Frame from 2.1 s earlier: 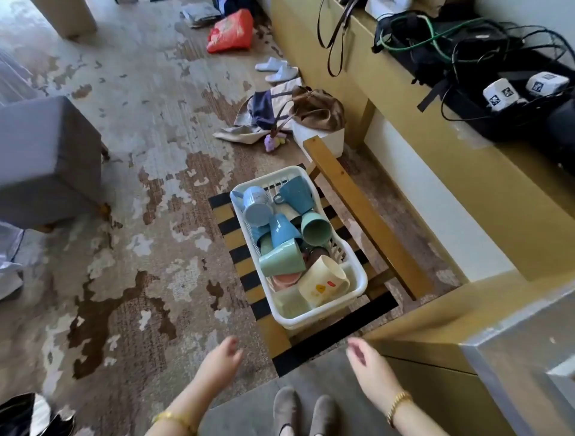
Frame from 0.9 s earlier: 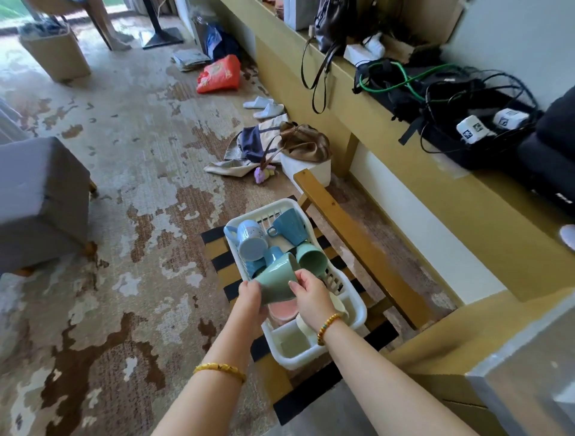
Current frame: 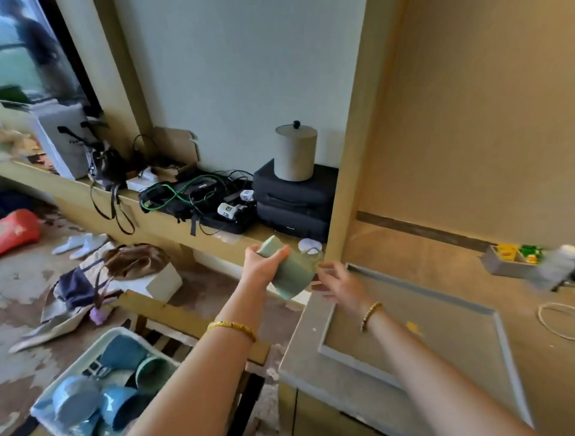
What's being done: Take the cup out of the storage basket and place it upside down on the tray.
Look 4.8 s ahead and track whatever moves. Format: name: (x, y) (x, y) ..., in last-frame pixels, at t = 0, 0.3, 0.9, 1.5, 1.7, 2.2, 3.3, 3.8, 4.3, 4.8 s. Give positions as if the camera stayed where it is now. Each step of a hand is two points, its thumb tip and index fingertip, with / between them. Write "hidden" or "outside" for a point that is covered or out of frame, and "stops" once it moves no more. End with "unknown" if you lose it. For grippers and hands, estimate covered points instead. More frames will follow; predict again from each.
mint green tapered mug: (287, 269) (344, 274) (366, 278) (367, 284) (361, 282) (359, 284) (359, 277) (365, 275) stops
left hand: (289, 247)/(266, 248) (355, 258)/(333, 243) (383, 270)/(369, 250) (380, 275)/(366, 259) (374, 273)/(360, 257) (369, 282)/(359, 258) (356, 261)/(343, 244) (206, 320)/(207, 311) (158, 427)/(152, 408) outside/(154, 420)
right hand: (316, 271)/(314, 268) (377, 263)/(368, 256) (387, 278)/(382, 277) (388, 275)/(381, 275) (384, 276)/(375, 274) (386, 286)/(377, 283) (378, 261)/(373, 261) (236, 308)/(231, 303) (180, 394)/(181, 392) (163, 413)/(184, 389)

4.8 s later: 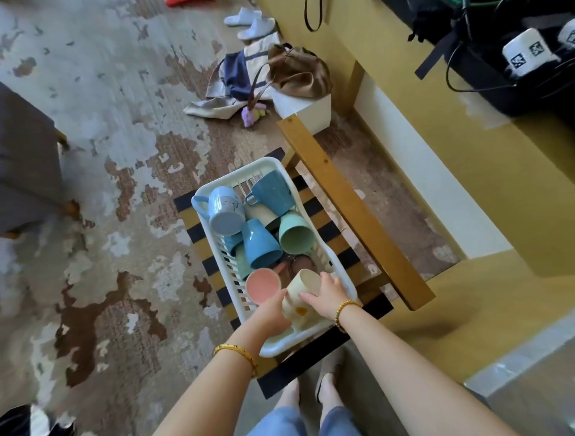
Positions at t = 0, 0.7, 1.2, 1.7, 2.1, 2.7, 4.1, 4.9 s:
cream mug with colorful print: (301, 292) (313, 275) (526, 273) outside outside outside outside outside
left hand: (287, 317)/(284, 284) (314, 303)/(294, 260) (500, 306)/(484, 209) outside outside outside outside (293, 247)/(292, 231)
right hand: (298, 291)/(320, 274) (302, 274)/(333, 252) (500, 250)/(517, 231) outside outside outside outside (322, 243)/(323, 230)

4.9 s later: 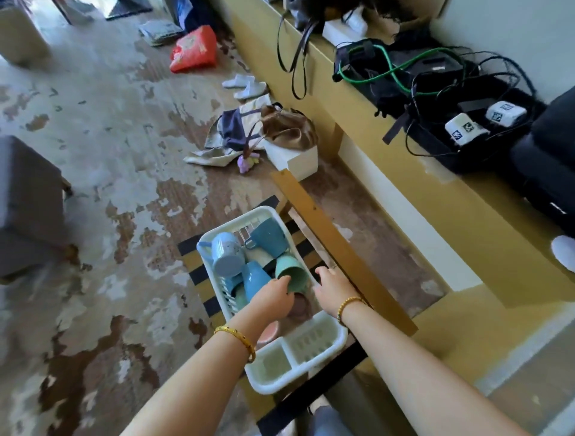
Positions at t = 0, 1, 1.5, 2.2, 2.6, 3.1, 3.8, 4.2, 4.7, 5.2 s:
blue tapered mug: (256, 279) (256, 282) (252, 288) (345, 205) outside outside outside outside outside outside
left hand: (289, 287)/(288, 273) (255, 274)/(242, 283) (256, 275)/(246, 286) (353, 203)/(344, 201) outside outside outside outside outside outside
right hand: (314, 283)/(315, 271) (267, 286)/(263, 265) (259, 288)/(259, 277) (381, 230)/(361, 239) outside outside outside outside outside outside

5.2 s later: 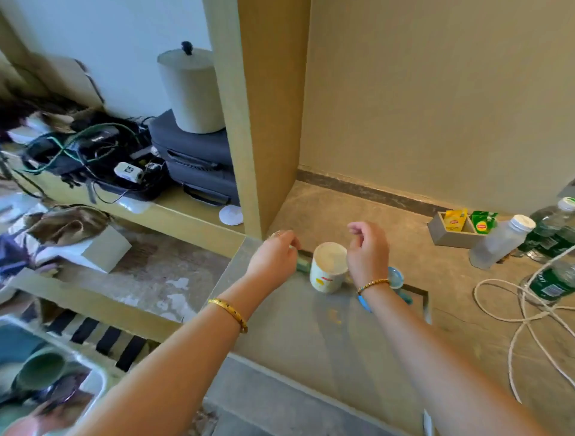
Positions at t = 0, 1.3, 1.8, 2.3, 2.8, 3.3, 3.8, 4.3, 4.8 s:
mint green tapered mug: (40, 370) (40, 370) (46, 366) (24, 361) (17, 308) (182, 268) (274, 297) (272, 293) (275, 289)
left hand: (285, 247)/(296, 246) (7, 388)/outside (26, 379)/(26, 373) outside outside/(14, 311) (176, 260)/(168, 253) (276, 311)/(275, 273) (269, 304)/(275, 272) (271, 297)/(275, 264)
right hand: (360, 240)/(349, 229) (41, 361)/(47, 350) (64, 352)/(45, 343) (31, 351)/(34, 337) (22, 311)/(8, 277) (212, 285)/(195, 261) (297, 301)/(296, 305) (295, 299)/(292, 298) (299, 293)/(296, 290)

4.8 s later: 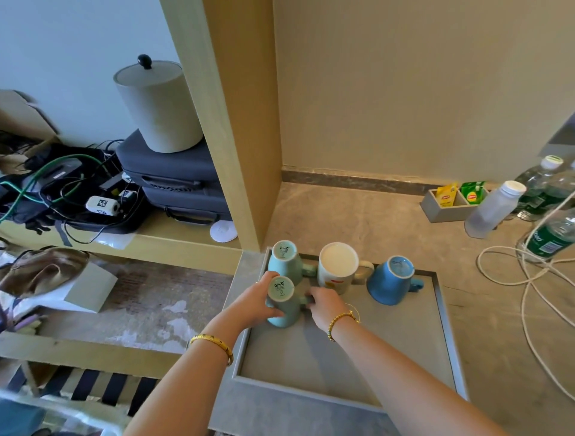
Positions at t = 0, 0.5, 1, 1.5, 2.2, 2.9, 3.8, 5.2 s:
left hand: (283, 313)/(281, 277) (280, 322)/(271, 284) (195, 303)/(202, 287) outside outside outside outside outside
right hand: (310, 301)/(306, 297) (321, 302)/(317, 304) (212, 276)/(210, 274) (17, 423)/(27, 426) outside outside outside outside

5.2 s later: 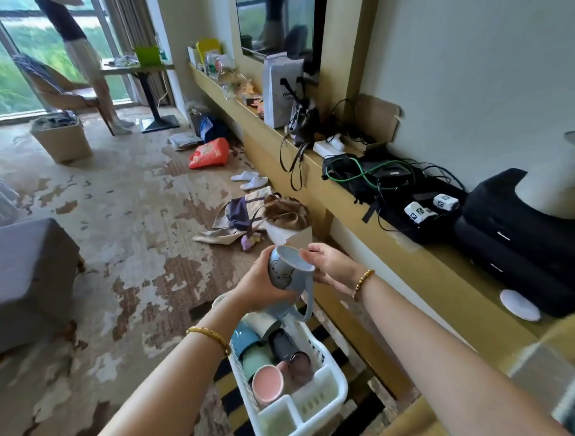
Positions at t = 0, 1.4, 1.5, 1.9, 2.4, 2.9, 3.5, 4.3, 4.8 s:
light blue mug with cartoon print: (289, 271) outside outside outside outside outside outside stops
left hand: (303, 294)/(285, 247) outside outside outside outside outside outside outside (479, 344)/(482, 333)
right hand: (296, 255)/(300, 252) outside outside outside outside outside outside outside (518, 357)/(508, 356)

